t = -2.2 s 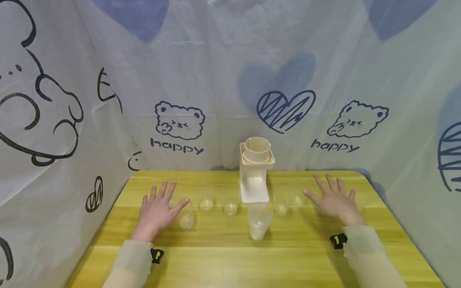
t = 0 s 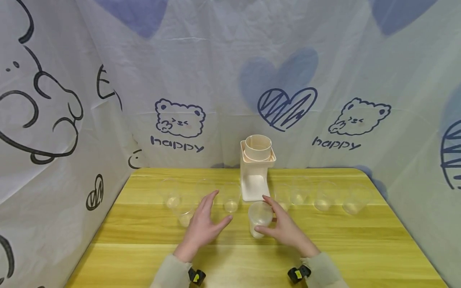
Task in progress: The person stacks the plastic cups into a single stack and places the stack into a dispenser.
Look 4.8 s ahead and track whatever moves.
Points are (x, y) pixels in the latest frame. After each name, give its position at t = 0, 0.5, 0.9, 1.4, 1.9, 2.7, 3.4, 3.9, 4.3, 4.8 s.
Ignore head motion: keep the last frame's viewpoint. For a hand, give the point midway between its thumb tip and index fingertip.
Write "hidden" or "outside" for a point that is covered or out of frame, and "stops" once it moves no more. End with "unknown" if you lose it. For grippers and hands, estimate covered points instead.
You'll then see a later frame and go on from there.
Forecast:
clear plastic cup: (230, 198) (230, 198) (230, 198) (230, 198) (230, 198) (233, 199) (229, 192) (228, 190) (236, 193) (247, 196)
left hand: (224, 199) (227, 195) (228, 193) (229, 190) (232, 189) (233, 189) (228, 184) (227, 182) (232, 184) (241, 188)

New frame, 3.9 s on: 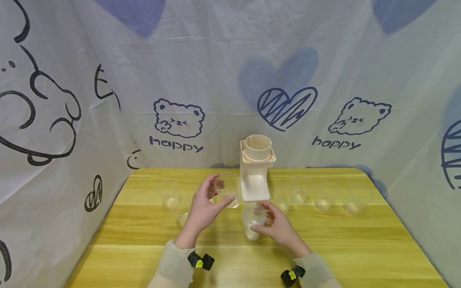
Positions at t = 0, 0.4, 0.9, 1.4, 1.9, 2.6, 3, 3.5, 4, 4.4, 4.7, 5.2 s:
clear plastic cup: (228, 190) (235, 194) (246, 196) (249, 201) (250, 208) (250, 216) (250, 217) (250, 218) (250, 219) (250, 218) hidden hidden
left hand: (227, 183) (232, 185) (240, 188) (245, 192) (246, 197) (246, 204) (244, 206) (245, 207) (244, 207) (243, 206) (235, 203) (212, 196)

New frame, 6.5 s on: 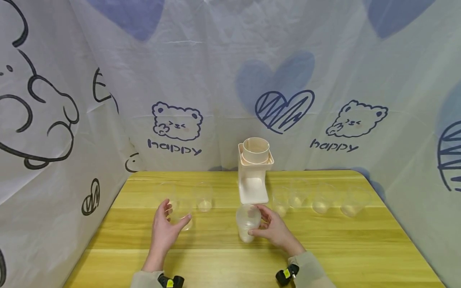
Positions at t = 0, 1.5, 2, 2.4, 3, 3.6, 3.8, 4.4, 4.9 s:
clear plastic cup: (181, 215) (183, 215) (182, 215) (188, 207) (207, 196) (222, 197) (227, 197) (243, 199) (247, 205)
left hand: (181, 204) (183, 206) (184, 203) (190, 196) (206, 187) (220, 189) (225, 188) (237, 192) (240, 198)

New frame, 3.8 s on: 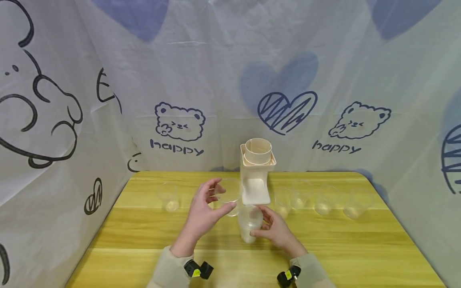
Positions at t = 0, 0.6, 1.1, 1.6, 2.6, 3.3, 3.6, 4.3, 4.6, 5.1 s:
clear plastic cup: (230, 198) (246, 200) (249, 205) (250, 213) (250, 220) (250, 221) (250, 221) hidden hidden hidden
left hand: (228, 188) (240, 193) (242, 198) (244, 204) (244, 210) (245, 211) (241, 208) (210, 185) (206, 185) (204, 186)

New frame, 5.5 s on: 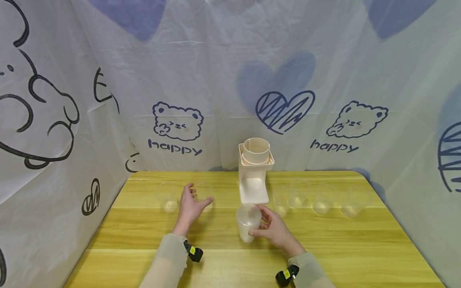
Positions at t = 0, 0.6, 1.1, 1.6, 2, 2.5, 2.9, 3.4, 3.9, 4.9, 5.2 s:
clear plastic cup: (204, 198) (204, 198) (204, 199) (204, 199) (206, 196) (213, 194) (222, 195) (234, 197) (242, 199) (248, 211) (248, 213)
left hand: (203, 188) (204, 189) (203, 189) (204, 189) (207, 187) (215, 186) (224, 188) (233, 189) (238, 191) (244, 201) (245, 205)

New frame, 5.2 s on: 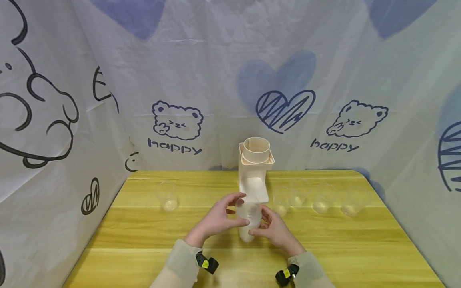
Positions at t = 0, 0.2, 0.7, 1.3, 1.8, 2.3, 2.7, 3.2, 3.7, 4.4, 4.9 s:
left hand: (245, 204) (245, 205) (244, 207) (243, 208) (242, 208) (239, 207) (238, 208) (226, 205) (204, 196) (172, 184) (167, 184)

